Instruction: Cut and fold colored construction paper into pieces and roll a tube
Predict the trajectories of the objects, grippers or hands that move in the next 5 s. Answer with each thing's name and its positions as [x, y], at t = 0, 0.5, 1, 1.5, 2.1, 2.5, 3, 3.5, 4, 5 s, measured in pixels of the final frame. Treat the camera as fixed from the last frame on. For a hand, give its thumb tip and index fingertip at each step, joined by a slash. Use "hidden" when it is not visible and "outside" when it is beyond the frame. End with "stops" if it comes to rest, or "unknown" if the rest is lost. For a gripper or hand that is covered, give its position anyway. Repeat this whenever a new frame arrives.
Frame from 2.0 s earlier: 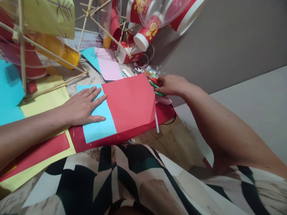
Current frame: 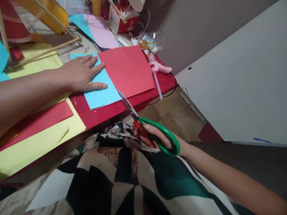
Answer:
scissors with green and orange handles: [146, 125] [143, 123] [141, 123] [141, 122] [136, 117] [135, 117] [137, 113] [134, 107] [133, 107] [135, 99]
right hand: [142, 125]/[140, 137] [137, 124]/[137, 137] [136, 124]/[140, 137] [139, 120]/[136, 134] [131, 114]/[129, 128] [130, 115]/[132, 131] [133, 112]/[131, 126] [130, 107]/[131, 125] [129, 107]/[136, 126] [131, 100]/[137, 121]

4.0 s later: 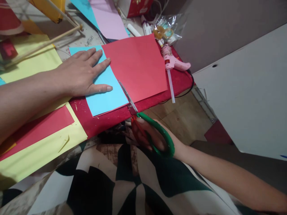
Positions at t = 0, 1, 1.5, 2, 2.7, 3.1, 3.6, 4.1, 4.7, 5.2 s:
scissors with green and orange handles: [142, 120] [145, 114] [143, 111] [143, 111] [141, 104] [140, 104] [142, 104] [139, 97] [137, 96] [138, 92]
right hand: [136, 116]/[143, 138] [139, 110]/[144, 134] [138, 107]/[148, 135] [136, 107]/[138, 128] [135, 99]/[136, 124] [131, 97]/[137, 122] [136, 96]/[140, 122] [134, 89]/[132, 114] [131, 91]/[145, 120] [133, 84]/[131, 109]

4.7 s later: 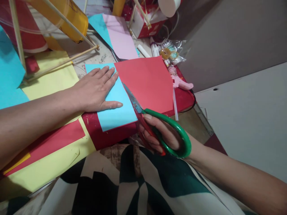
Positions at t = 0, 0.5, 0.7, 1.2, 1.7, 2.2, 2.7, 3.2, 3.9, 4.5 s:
scissors with green and orange handles: [148, 119] [149, 115] [148, 113] [147, 113] [147, 112] [144, 107] [143, 108] [144, 109] [143, 111] [147, 109]
right hand: [143, 113]/[155, 142] [145, 107]/[141, 129] [143, 105]/[141, 128] [141, 106]/[146, 129] [141, 104]/[140, 127] [138, 99]/[145, 125] [135, 102]/[148, 127] [137, 102]/[152, 130] [135, 101]/[144, 122] [140, 98]/[139, 117]

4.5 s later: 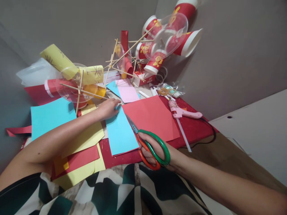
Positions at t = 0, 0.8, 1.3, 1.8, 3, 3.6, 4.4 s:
scissors with green and orange handles: [143, 139] [143, 140] [144, 139] [146, 138] [152, 135] [150, 135] [148, 135]
large red paper sheet: [151, 118] [151, 118] [151, 118] [148, 115] [148, 113] [147, 113] [145, 114]
left hand: [116, 111]/[120, 105] [118, 112]/[116, 106] [118, 112]/[117, 110] [118, 111]/[120, 108] [119, 110]/[123, 107] stops
right hand: [137, 131]/[139, 145] [138, 131]/[144, 148] [138, 131]/[148, 151] [140, 131]/[152, 154] [147, 131]/[157, 154] unknown

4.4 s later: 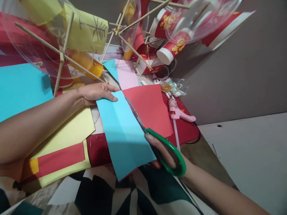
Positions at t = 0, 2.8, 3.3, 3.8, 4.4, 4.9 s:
scissors with green and orange handles: [152, 138] [151, 134] [133, 138] [119, 141] [125, 139] [97, 138]
creased blue paper strip: [122, 131] [122, 139] [129, 121] [148, 88] [146, 82] [173, 57]
large red paper sheet: [148, 110] [187, 177] stops
narrow red paper piece: hidden hidden [106, 138] [135, 124] [132, 112] [128, 104]
left hand: [120, 102]/[125, 97] [122, 107]/[128, 104] [119, 87]/[116, 85] [112, 55]/[115, 65] [108, 58]/[111, 63] [100, 28]/[111, 36]
right hand: [145, 134]/[158, 164] [145, 130]/[146, 149] unknown

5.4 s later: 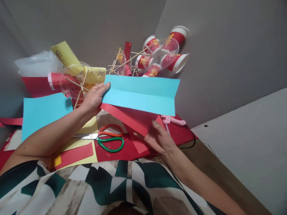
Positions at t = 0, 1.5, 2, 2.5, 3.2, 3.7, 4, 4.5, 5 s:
creased blue paper strip: [141, 94] [74, 119] stops
large red paper sheet: [144, 139] [144, 139] [154, 121] [155, 121] [139, 111] [139, 111] [139, 111] [139, 111] [127, 116]
narrow red paper piece: [132, 119] [184, 104] [193, 109] [188, 109] [186, 109] [186, 107] [181, 106] [182, 104] [160, 114]
right hand: [149, 119]/[140, 119] [188, 118]/[194, 115] [200, 123]/[205, 121] [196, 120]/[196, 120] [192, 122]/[198, 120] [192, 118]/[196, 116] [189, 120]/[194, 116] [191, 116]/[194, 112] [171, 113]/[171, 113]

